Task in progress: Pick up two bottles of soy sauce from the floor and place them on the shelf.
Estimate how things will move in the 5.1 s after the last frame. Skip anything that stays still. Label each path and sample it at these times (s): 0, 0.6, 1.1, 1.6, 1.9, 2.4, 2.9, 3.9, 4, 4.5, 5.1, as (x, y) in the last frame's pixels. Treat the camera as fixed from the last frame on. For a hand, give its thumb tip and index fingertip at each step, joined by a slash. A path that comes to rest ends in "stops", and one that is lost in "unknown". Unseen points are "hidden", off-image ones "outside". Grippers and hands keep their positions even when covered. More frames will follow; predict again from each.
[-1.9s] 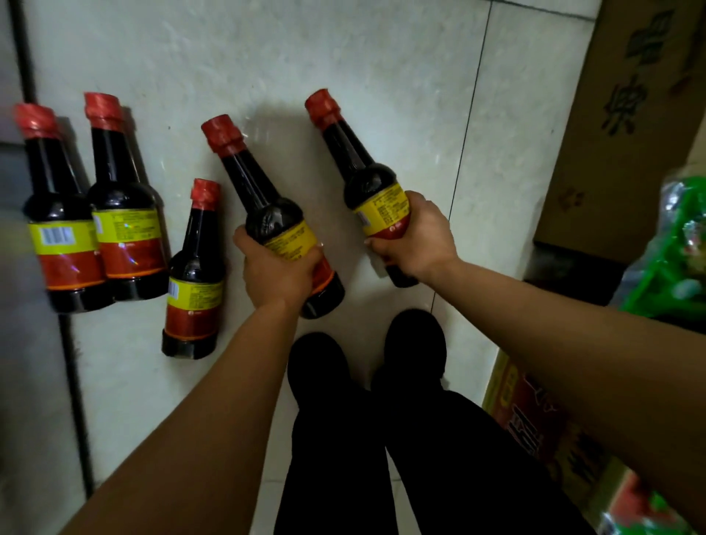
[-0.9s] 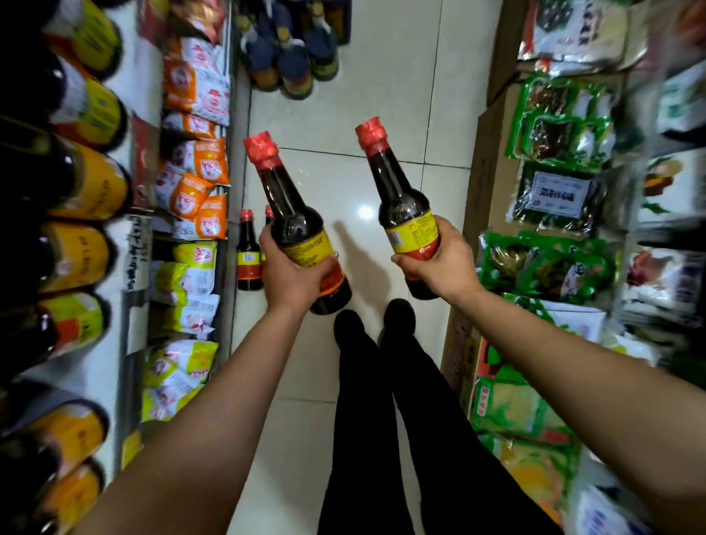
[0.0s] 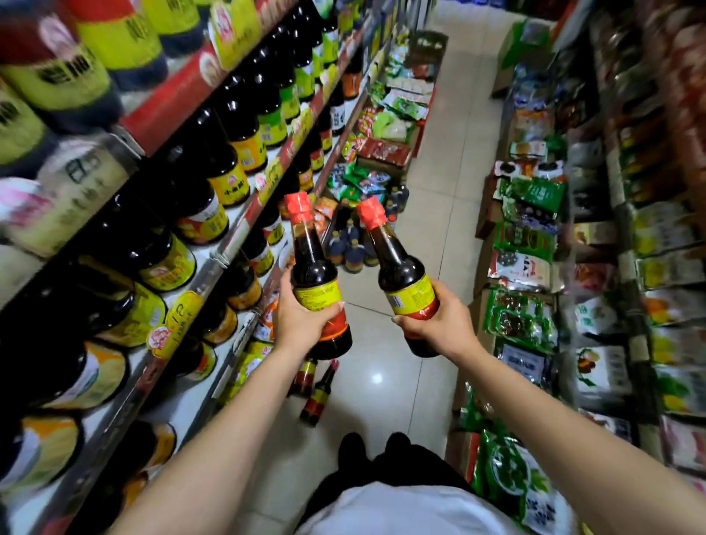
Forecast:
red-capped soy sauce bottle: (318, 282) (241, 267) (90, 411) outside hidden hidden hidden hidden hidden hidden hidden
red-capped soy sauce bottle: (404, 281) (365, 217) (256, 279) outside outside hidden hidden outside outside outside hidden
left hand: (343, 304)/(300, 266) (284, 280)/(202, 253) (162, 405)/(15, 411) outside unknown
right hand: (395, 318)/(412, 285) (359, 261)/(370, 221) (262, 335)/(265, 279) outside outside unknown

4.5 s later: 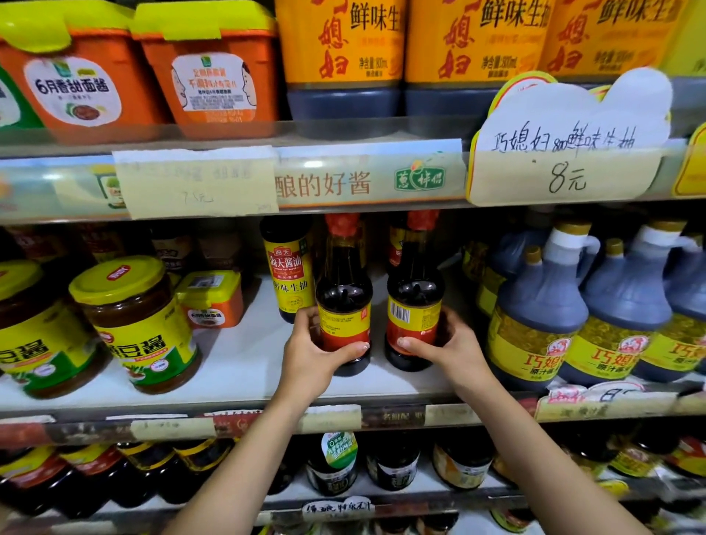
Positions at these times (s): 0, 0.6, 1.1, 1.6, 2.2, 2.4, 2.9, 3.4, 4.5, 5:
left hand: (365, 345)/(329, 308) (380, 349)/(324, 291) (359, 349)/(335, 306) (378, 350)/(334, 297) (365, 352)/(335, 301) (371, 348)/(335, 299) (360, 350)/(334, 305) (361, 351)/(337, 304) stops
right hand: (399, 347)/(417, 307) (396, 343)/(415, 298) (390, 344)/(428, 298) (405, 346)/(418, 307) (393, 346)/(418, 305) (404, 348)/(416, 312) (390, 347)/(421, 309) (401, 353)/(418, 310) (408, 361)/(419, 315) (402, 353)/(421, 309)

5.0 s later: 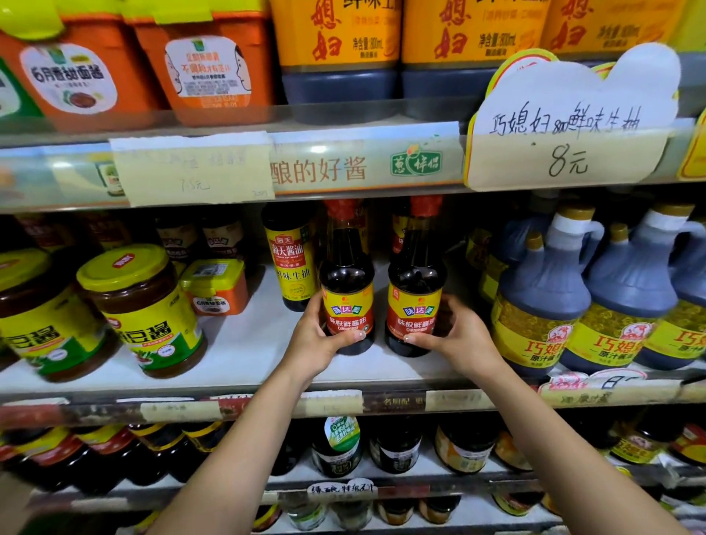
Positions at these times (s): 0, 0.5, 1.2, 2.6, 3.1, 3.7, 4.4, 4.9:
red-capped soy sauce bottle: (347, 285) (358, 268) (358, 256) (360, 255) (360, 255) hidden hidden hidden
red-capped soy sauce bottle: (416, 285) (412, 269) (412, 253) (412, 253) (412, 253) hidden hidden hidden
left hand: (362, 334)/(340, 287) (376, 302)/(352, 264) (373, 290)/(353, 256) (409, 432)/(395, 386) outside outside outside outside
right hand: (403, 340)/(422, 296) (405, 310)/(429, 275) (403, 287)/(428, 259) (527, 465)/(572, 433) outside outside outside outside

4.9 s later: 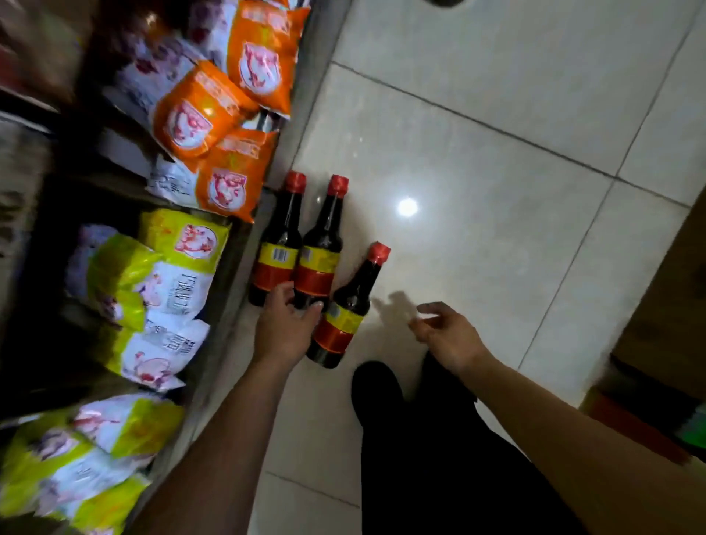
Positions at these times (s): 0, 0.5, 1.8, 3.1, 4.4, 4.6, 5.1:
red-capped soy sauce bottle: (321, 247) (327, 246) (372, 344) hidden hidden hidden hidden
red-capped soy sauce bottle: (347, 308) (351, 311) outside hidden hidden hidden hidden
left hand: (319, 301)/(296, 282) (345, 269)/(312, 249) (488, 525)/(352, 333) unknown
right hand: (404, 316)/(411, 314) (354, 278)/(365, 280) outside unknown

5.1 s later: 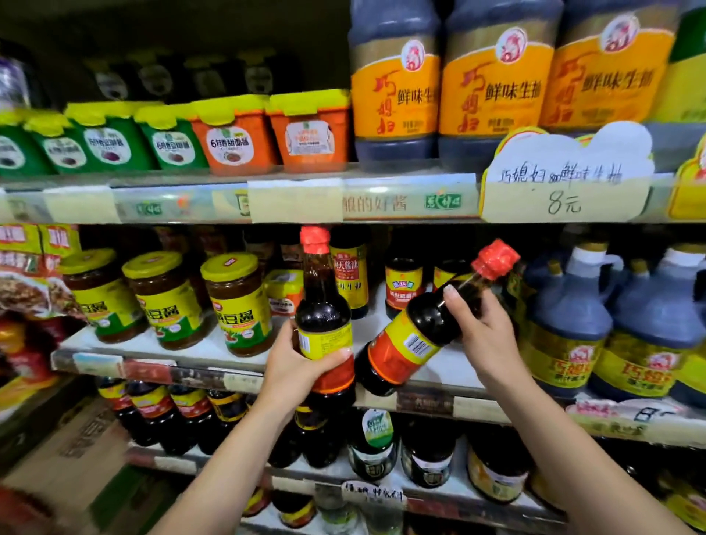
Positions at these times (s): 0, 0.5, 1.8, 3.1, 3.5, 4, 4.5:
red-capped soy sauce bottle: (324, 324) (330, 301) (337, 298) stops
red-capped soy sauce bottle: (428, 325) (397, 304) stops
left hand: (349, 354)/(321, 320) (350, 325)/(321, 287) (348, 346)/(334, 305) (345, 352)/(334, 311) (353, 351)/(335, 310) (350, 351)/(336, 308) (350, 359)/(337, 308)
right hand: (444, 287)/(440, 284) (393, 267)/(400, 259) (373, 344)/(410, 303) (385, 350)/(407, 305) (370, 345)/(403, 304) (380, 350)/(412, 304) (375, 346)/(405, 303)

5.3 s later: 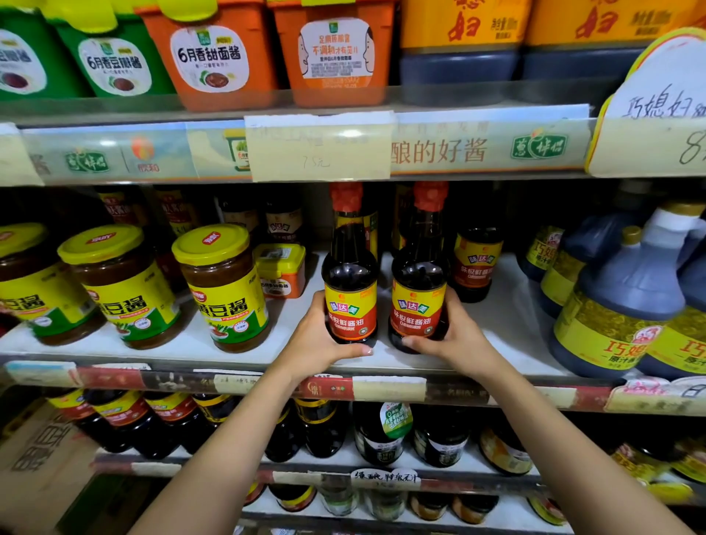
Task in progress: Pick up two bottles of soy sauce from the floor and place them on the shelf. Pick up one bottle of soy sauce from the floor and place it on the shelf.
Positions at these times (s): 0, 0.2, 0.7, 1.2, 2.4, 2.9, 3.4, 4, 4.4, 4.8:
left hand: (372, 349)/(344, 292) (368, 348)/(342, 289) (372, 346)/(339, 291) (370, 341)/(340, 289) (371, 360)/(330, 322) (647, 512)/(605, 453) outside outside outside outside
right hand: (401, 343)/(420, 284) (397, 341)/(429, 282) (404, 342)/(424, 285) (404, 339)/(427, 285) (494, 379)/(517, 326) outside outside outside outside outside

